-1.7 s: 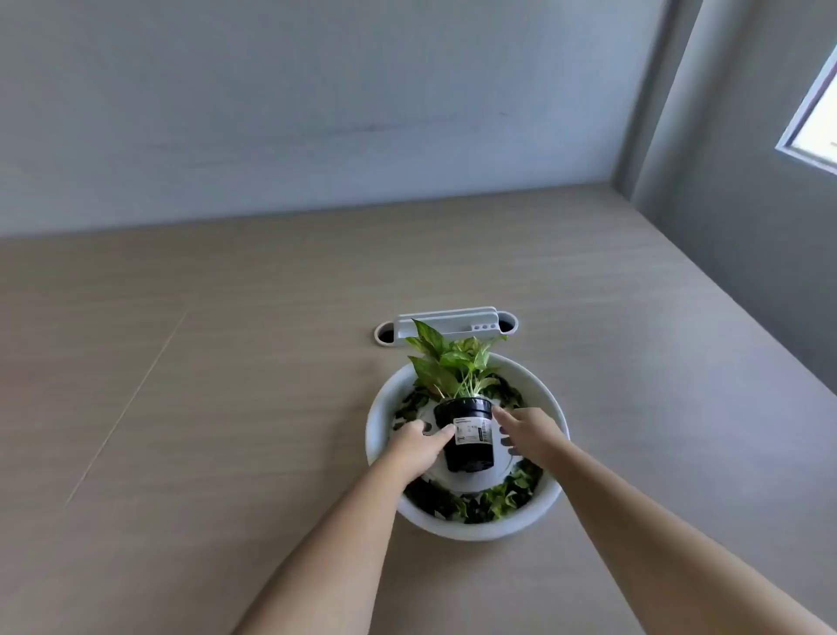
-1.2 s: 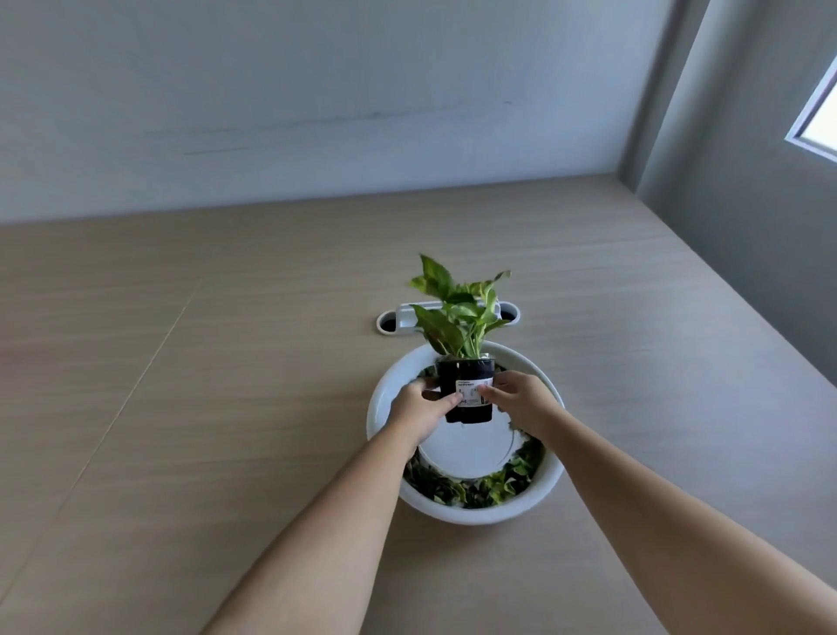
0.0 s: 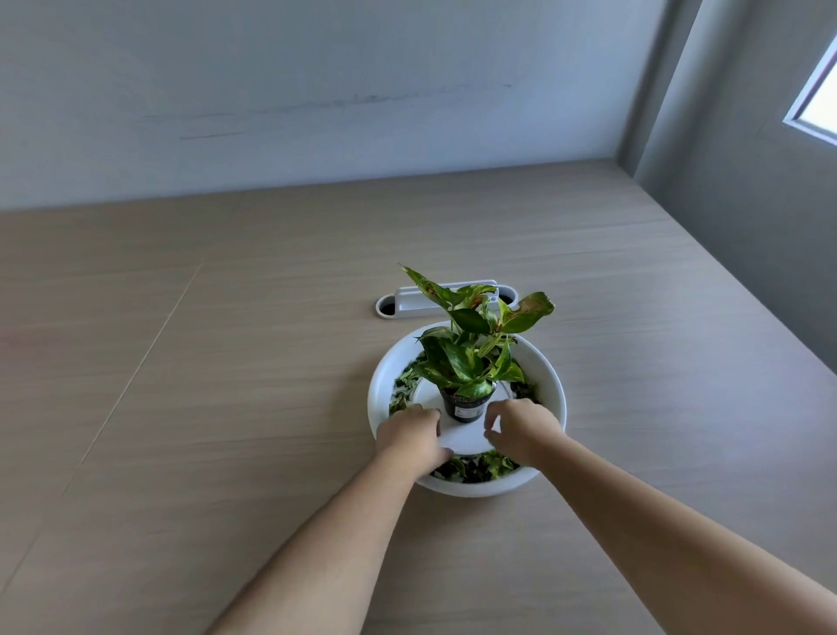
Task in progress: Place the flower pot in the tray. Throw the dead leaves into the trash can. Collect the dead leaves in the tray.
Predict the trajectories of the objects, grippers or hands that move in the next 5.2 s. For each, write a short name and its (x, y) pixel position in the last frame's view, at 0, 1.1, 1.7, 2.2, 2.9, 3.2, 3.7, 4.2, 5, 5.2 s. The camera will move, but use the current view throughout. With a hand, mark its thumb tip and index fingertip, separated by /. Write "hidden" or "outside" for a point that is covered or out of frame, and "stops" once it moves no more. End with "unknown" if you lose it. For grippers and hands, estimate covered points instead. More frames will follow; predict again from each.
bunch of leaf scraps: (451, 467) (439, 440) (759, 542) outside outside hidden hidden hidden hidden hidden
bunch of leaf scraps: (494, 465) (489, 433) outside hidden outside hidden hidden hidden hidden hidden
bunch of leaf scraps: hidden hidden hidden hidden hidden hidden hidden (453, 477) (419, 457) (419, 448)
bunch of leaf scraps: hidden hidden hidden hidden hidden hidden hidden (475, 482) (455, 462) (458, 462)
left hand: (452, 449)/(436, 431) (423, 431)/(435, 434) (736, 525)/(759, 531) outside outside outside outside (423, 467)/(429, 462) (403, 439)/(411, 437) (409, 439)/(417, 442)
right hand: (488, 428)/(488, 424) (497, 434)/(488, 432) outside unknown

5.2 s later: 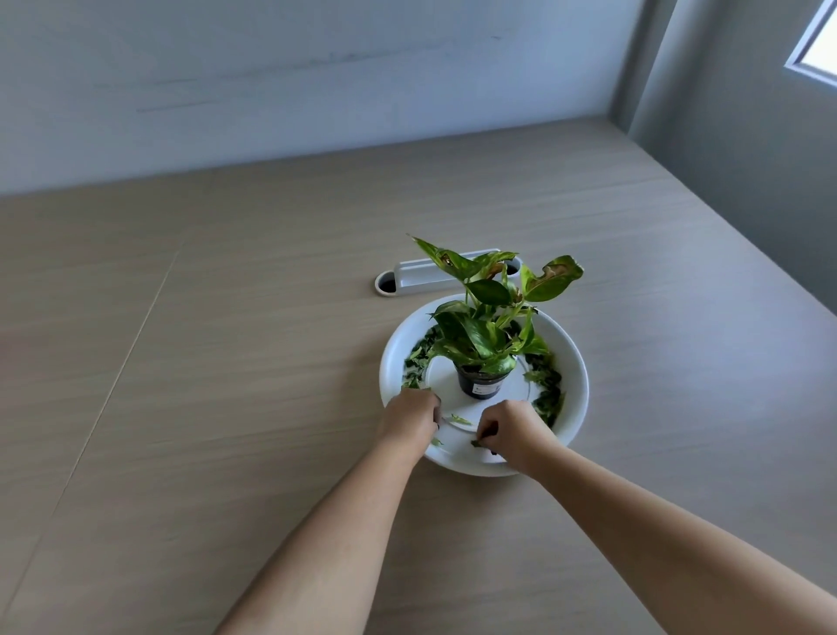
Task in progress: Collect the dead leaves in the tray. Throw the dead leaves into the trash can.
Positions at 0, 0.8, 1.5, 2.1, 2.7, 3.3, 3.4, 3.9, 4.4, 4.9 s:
round white tray: (484, 384) (484, 384) (484, 384) (484, 384) (484, 384) (484, 384) (484, 384) (488, 386) (485, 388) (500, 399)
bunch of leaf scraps: (437, 429) (740, 479) outside hidden hidden hidden hidden hidden hidden hidden
bunch of leaf scraps: (481, 441) outside outside hidden hidden hidden hidden hidden hidden hidden
left hand: (427, 421)/(434, 424) (741, 488)/(751, 485) outside outside outside (399, 452)/(403, 427) (390, 444)/(403, 409) (419, 443)/(424, 432) (414, 447)/(420, 426) (463, 489)/(455, 450)
right hand: (490, 438)/(482, 440) outside outside outside outside (520, 451)/(495, 440) (486, 443)/(467, 424) (492, 427)/(476, 433) (550, 424)/(534, 434) (556, 412)/(532, 415)

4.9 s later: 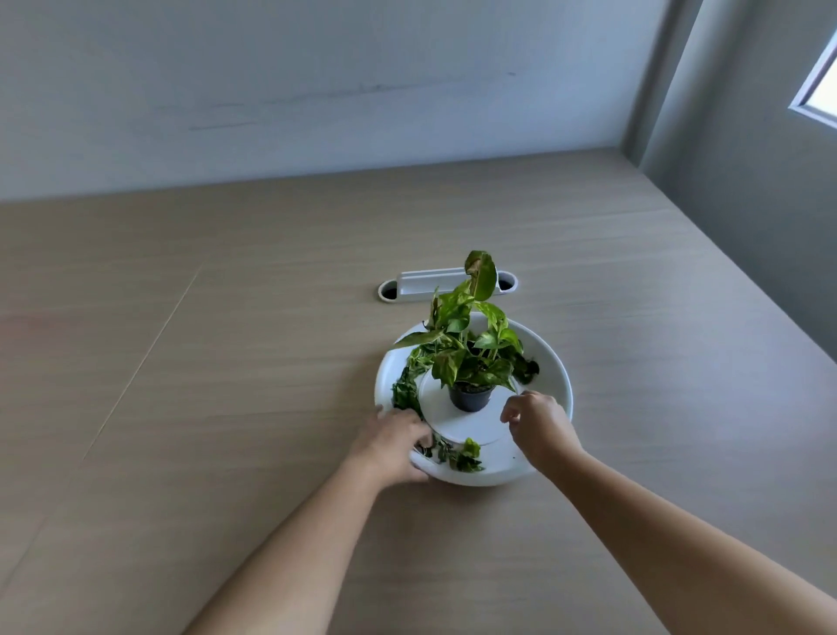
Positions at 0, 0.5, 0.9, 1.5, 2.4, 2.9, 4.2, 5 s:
bunch of leaf scraps: hidden (459, 454) (460, 452) (448, 422) outside outside hidden hidden
bunch of leaf scraps: hidden (493, 451) (487, 450) (497, 419) outside outside hidden hidden
left hand: (430, 477)/(429, 442) (472, 480)/(450, 452) (441, 447)/(449, 434) (437, 419)/(447, 420) outside outside (553, 512)/(553, 508) (439, 446)/(433, 438)
right hand: (524, 415)/(503, 417) (514, 425)/(498, 422) (495, 451)/(495, 439) (519, 420)/(502, 422) outside outside (722, 523)/(711, 533) (449, 451)/(472, 436)

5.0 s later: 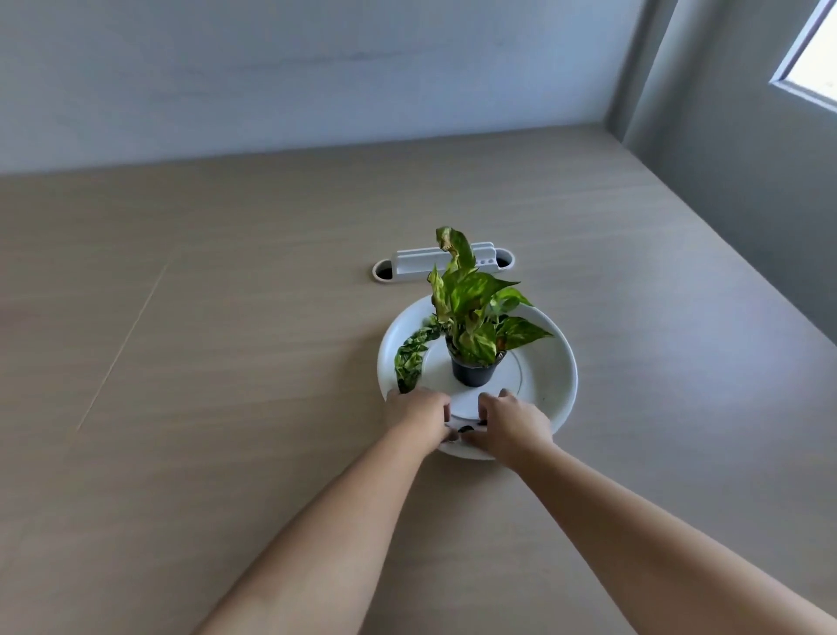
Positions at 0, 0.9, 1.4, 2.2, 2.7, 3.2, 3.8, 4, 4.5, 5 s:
round white tray: (477, 374) (477, 374) (477, 374) (477, 374) (477, 374) (477, 374) (477, 374) (477, 374) (485, 381) (496, 382)
bunch of leaf scraps: (449, 429) (425, 410) (578, 438) outside outside hidden hidden hidden hidden hidden
bunch of leaf scraps: (471, 429) (505, 402) (675, 452) outside outside hidden hidden hidden hidden hidden
left hand: (451, 426)/(444, 418) (427, 398)/(430, 397) (576, 439)/(582, 441) outside outside outside (546, 459)/(548, 435) (436, 437)/(450, 411) (472, 465)/(468, 441) (446, 448)/(442, 433)
right hand: (463, 430)/(484, 414) (502, 399)/(498, 397) (679, 452)/(676, 449) outside outside outside (747, 487)/(796, 505) (573, 459)/(561, 431) (571, 422)/(539, 416) (570, 440)/(544, 435)

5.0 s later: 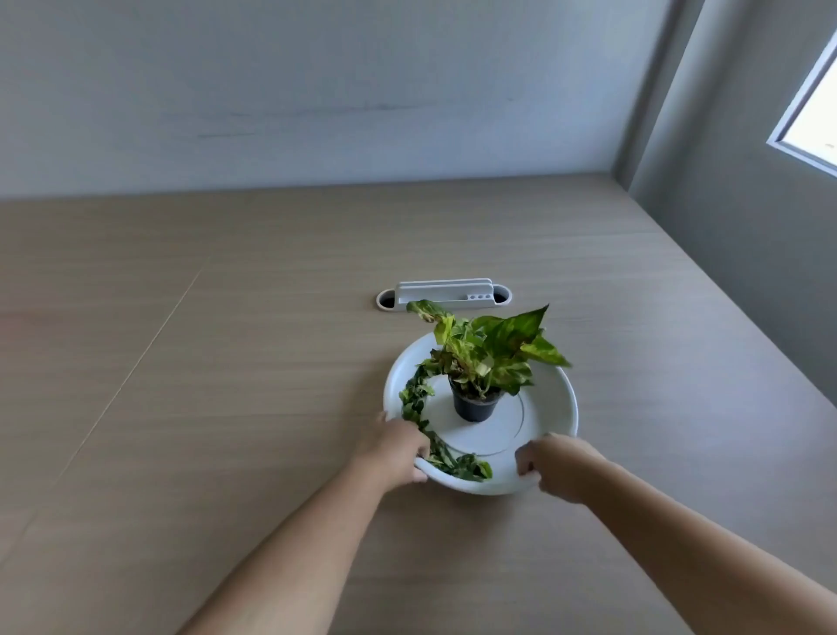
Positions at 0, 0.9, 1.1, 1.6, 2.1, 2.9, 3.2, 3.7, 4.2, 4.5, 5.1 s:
bunch of leaf scraps: hidden (458, 452) (461, 453) (456, 424) (614, 461) outside outside hidden hidden hidden hidden
bunch of leaf scraps: hidden (488, 457) (488, 454) (497, 418) (688, 467) outside outside hidden hidden hidden hidden
left hand: (424, 470)/(423, 456) (460, 454)/(448, 431) (447, 448)/(449, 439) (434, 420)/(442, 425) (590, 451)/(601, 456) outside outside outside (797, 560)/(779, 552) (490, 483)/(488, 484) (458, 459)/(437, 431)
right hand: (544, 472)/(521, 465) (488, 441)/(496, 429) (502, 446)/(501, 440) (523, 418)/(507, 419) (709, 478)/(708, 481) outside outside outside outside (645, 500)/(626, 497) (478, 455)/(485, 446)

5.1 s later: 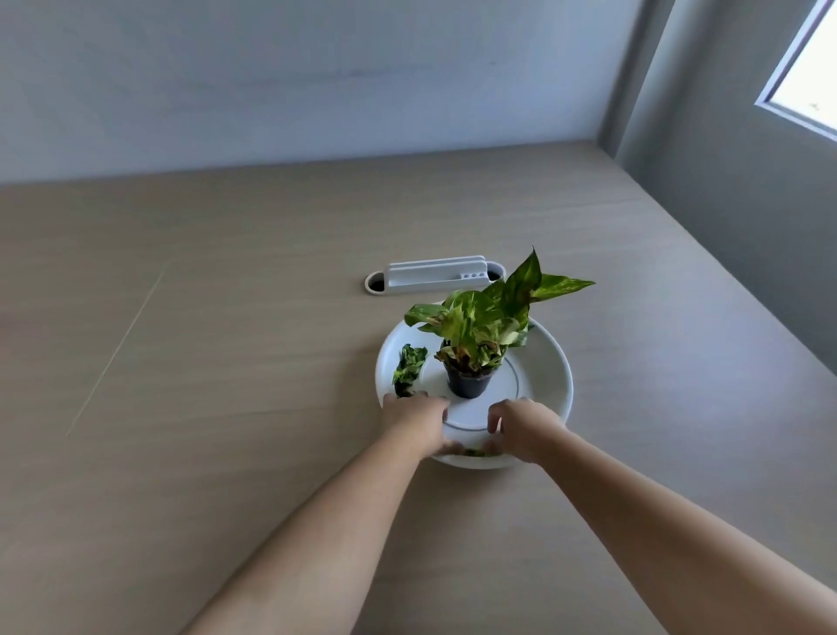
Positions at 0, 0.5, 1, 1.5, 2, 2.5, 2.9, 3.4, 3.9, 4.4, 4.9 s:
bunch of leaf scraps: hidden (446, 437) (445, 414) outside outside outside hidden hidden hidden hidden hidden
bunch of leaf scraps: hidden (498, 449) (523, 420) outside outside outside hidden hidden hidden hidden hidden
bunch of leaf scraps: hidden hidden hidden hidden hidden hidden hidden hidden (439, 444) (432, 446) (433, 427)
bunch of leaf scraps: hidden hidden (476, 457) (476, 457) (476, 457) (476, 457) (476, 457) (476, 457) (476, 457) (460, 452) (474, 445)
left hand: (465, 446)/(440, 419) (437, 429)/(447, 431) (443, 416)/(447, 414) outside outside outside outside (808, 498)/(793, 494) (424, 426)/(421, 421) (451, 445)/(430, 413) (428, 417)/(434, 417)
right hand: (486, 441)/(491, 430) (509, 442)/(497, 449) (532, 420)/(523, 422) outside outside outside outside outside (572, 438)/(559, 445) (460, 451)/(479, 437) (478, 435)/(470, 439)

